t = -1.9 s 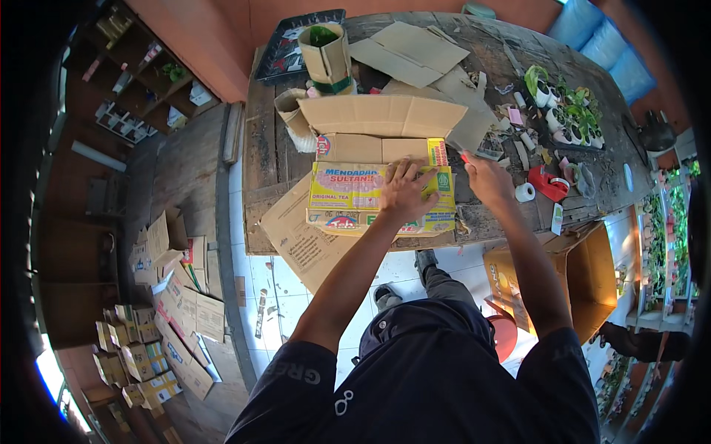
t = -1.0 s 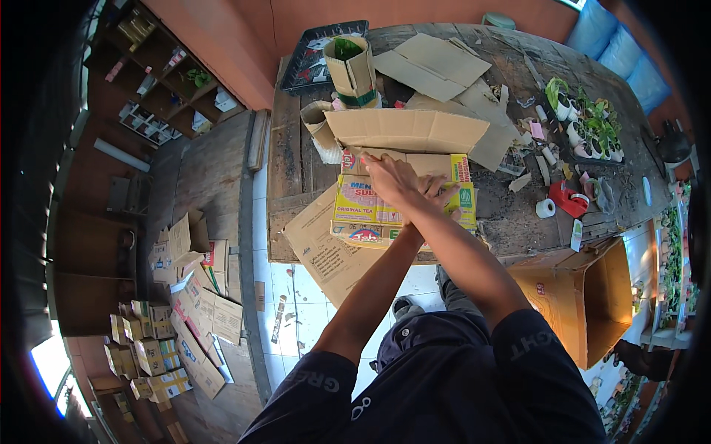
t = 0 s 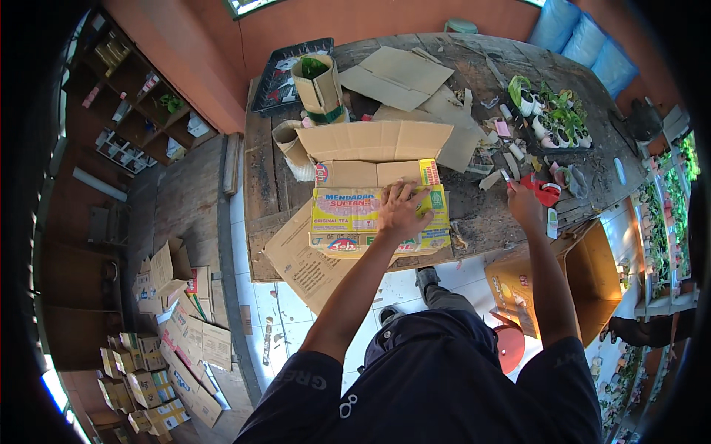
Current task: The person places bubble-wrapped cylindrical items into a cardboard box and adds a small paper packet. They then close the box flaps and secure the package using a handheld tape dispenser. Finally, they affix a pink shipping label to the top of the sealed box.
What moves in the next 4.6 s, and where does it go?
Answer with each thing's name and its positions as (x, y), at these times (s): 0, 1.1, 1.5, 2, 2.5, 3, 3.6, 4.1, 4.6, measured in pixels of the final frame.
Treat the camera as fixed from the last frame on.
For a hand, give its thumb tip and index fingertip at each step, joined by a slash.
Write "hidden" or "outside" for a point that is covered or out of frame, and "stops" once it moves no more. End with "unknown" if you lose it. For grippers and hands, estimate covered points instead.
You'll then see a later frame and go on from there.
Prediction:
red utility knife: (509, 181) (466, 189) stops
left hand: (430, 214)/(428, 189) (418, 219)/(402, 203) (414, 231)/(399, 222) (417, 222)/(396, 210) (417, 218)/(396, 213) (411, 214)/(394, 211) (382, 214)/(357, 196) (328, 182)/(315, 202) (326, 179)/(310, 203)
right hand: (510, 189)/(510, 182) (389, 178)/(366, 157) (397, 204)/(370, 170) (354, 183)/(340, 164) (342, 196)/(326, 169) (399, 187)/(395, 155) (402, 202)/(390, 165) unknown

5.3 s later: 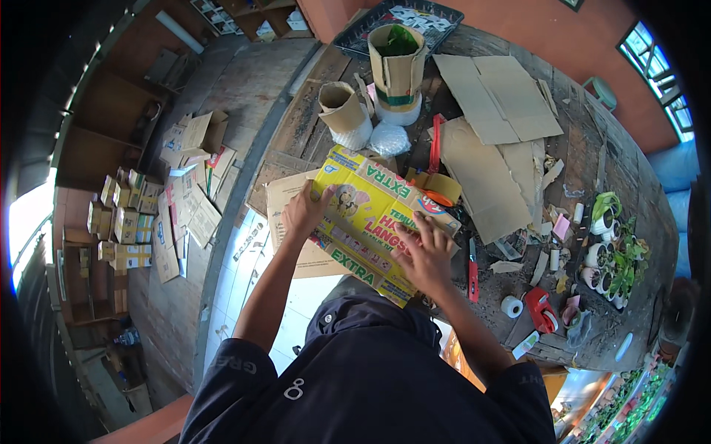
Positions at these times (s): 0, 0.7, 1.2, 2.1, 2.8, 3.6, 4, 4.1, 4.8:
yellow printed cardboard box: (380, 222) (385, 219) (382, 220) (380, 237) (373, 229) (375, 236) stops
blue and orange tape dispenser: (437, 191) (445, 187) (476, 173) (389, 215) (379, 226) (377, 235) (375, 219) (372, 221) (366, 229)
left hand: (334, 189)/(315, 192) (340, 188)/(321, 190) (338, 189)/(322, 180) (336, 225)/(318, 201) (405, 187)/(408, 204) (388, 216)/(407, 217) (396, 196)/(416, 191) (396, 186)/(416, 178) (411, 166)/(426, 152)
right hand: (405, 245)/(409, 226) (460, 182)/(452, 191) (474, 190)/(492, 185) (377, 255)/(404, 238) (361, 260)/(380, 251) (361, 267)/(376, 263) (360, 263)/(374, 253) (357, 266)/(372, 255) (353, 275)/(368, 262)

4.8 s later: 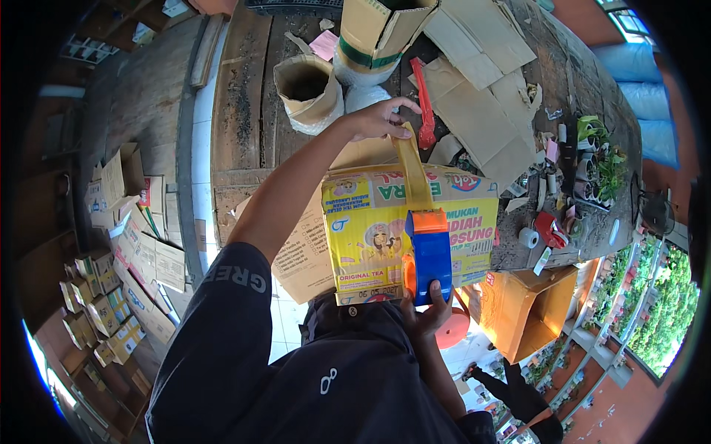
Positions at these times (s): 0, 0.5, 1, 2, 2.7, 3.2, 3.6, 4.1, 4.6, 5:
yellow printed cardboard box: (407, 233) (407, 233) (406, 234) (409, 236) (410, 255) (412, 253) (410, 246) (411, 239) (414, 237) (410, 225)
blue and orange tape dispenser: (428, 255) (427, 254) (425, 254) (426, 242) (425, 261) (417, 311) (415, 323) (405, 332) (397, 332) (391, 291)
left hand: (414, 138)/(420, 114) (412, 136)/(418, 116) (396, 168)/(396, 157) (385, 299)/(387, 231) (375, 266)/(382, 216) (376, 262)/(382, 211) (375, 259)/(383, 208) (372, 258)/(381, 208) (371, 261)/(399, 223) (368, 260)/(400, 223)
right hand: (407, 289)/(434, 283) (406, 287)/(432, 278) (405, 284)/(433, 279) (411, 272)/(437, 256) (406, 280)/(432, 260) (402, 324)/(425, 313) (398, 339)/(417, 327) (389, 346)/(407, 347) (384, 346)/(400, 339) (382, 309)/(395, 292)

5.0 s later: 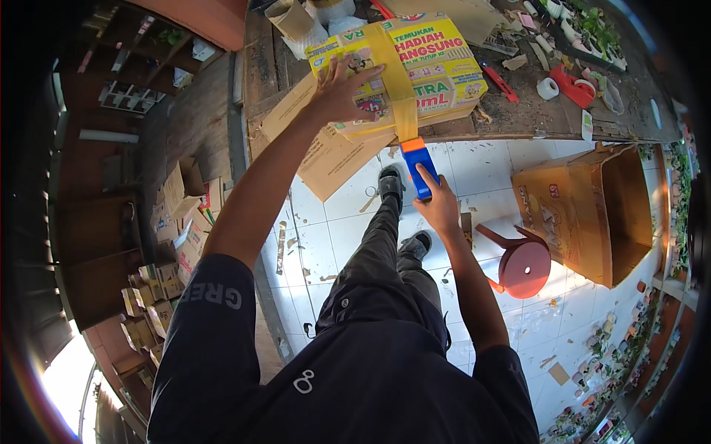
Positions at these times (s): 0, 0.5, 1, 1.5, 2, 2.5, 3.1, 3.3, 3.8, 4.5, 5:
yellow printed cardboard box: (397, 75) (397, 73) (395, 74) (402, 76) (412, 86) (412, 86) (412, 86) (412, 86) (412, 86) (408, 85) (407, 82)
blue and orange tape dispenser: (419, 168) (415, 149) (432, 213) (467, 244) (441, 127) (431, 92) (402, 44) (393, 49) (401, 61) (395, 64) (396, 58)
left hand: (374, 121)/(380, 67) (402, 116)/(382, 67) (417, 128)/(415, 90) (403, 55)/(386, 39) (375, 89)/(393, 96) (340, 74)/(356, 82) (299, 99)/(310, 103) (297, 106)/(308, 111) (335, 110)/(344, 115) (349, 106)/(355, 116) (350, 103)/(352, 109)
right hand: (419, 200)/(421, 163) (414, 181)/(412, 146) (425, 245)/(432, 211) (459, 264)/(482, 235) (452, 165)/(460, 108) (442, 114)/(432, 80) (429, 50)/(404, 29) (419, 52)/(395, 34) (428, 62)/(400, 43) (421, 65)/(396, 45) (421, 61)/(398, 43)

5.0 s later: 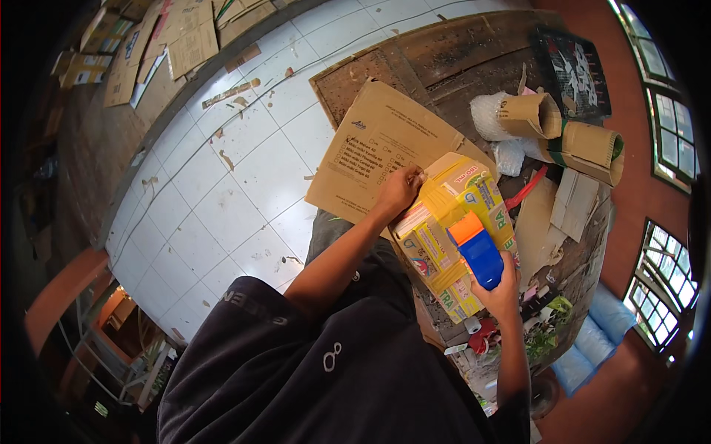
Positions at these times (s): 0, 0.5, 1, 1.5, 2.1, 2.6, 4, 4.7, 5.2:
yellow printed cardboard box: (455, 231) (455, 232) (454, 251) (459, 240) (479, 277) (451, 247) (461, 261) (468, 266) (463, 264)
blue and orange tape dispenser: (477, 251) (475, 245) (477, 248) (489, 288) (487, 301) (482, 307) (481, 319) (463, 291) (474, 296)
left hand: (424, 177)/(418, 177) (417, 157)/(411, 164) (448, 182)/(423, 188) (440, 175)/(413, 179) (493, 274)/(503, 252) (494, 280)/(498, 260) (484, 279)/(495, 258) (462, 289)/(502, 264) (464, 286)/(489, 274)
right hand: (473, 281)/(493, 253) (477, 265)/(490, 231) (474, 267)/(487, 232) (486, 300)/(498, 274) (482, 311)/(498, 288) (472, 317)/(493, 294) (469, 332)/(485, 316) (454, 304)/(466, 287) (460, 307)/(477, 288)

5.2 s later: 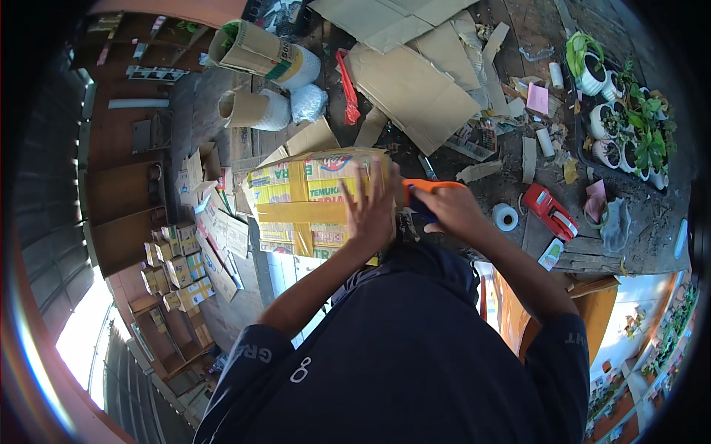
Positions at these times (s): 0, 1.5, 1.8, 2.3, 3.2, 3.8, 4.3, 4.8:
yellow printed cardboard box: (322, 204) (342, 205) (353, 206) (352, 200) (313, 177) (290, 168) (306, 194) (301, 186)
blue and orange tape dispenser: (428, 198) (499, 145) stops
left hand: (389, 205)/(385, 171) (273, 192)/(295, 190) (283, 189)/(306, 190) (282, 193)/(303, 189) (258, 171)/(277, 166) (238, 165)/(251, 146) (256, 202)/(253, 165) (255, 185)/(250, 164)
right hand: (429, 222)/(418, 188) (431, 189)/(434, 187) (417, 201)/(407, 197) (413, 196)/(407, 188) (378, 156)/(387, 132) (343, 149)/(352, 120) (377, 194)/(387, 173) (371, 204)/(376, 198)

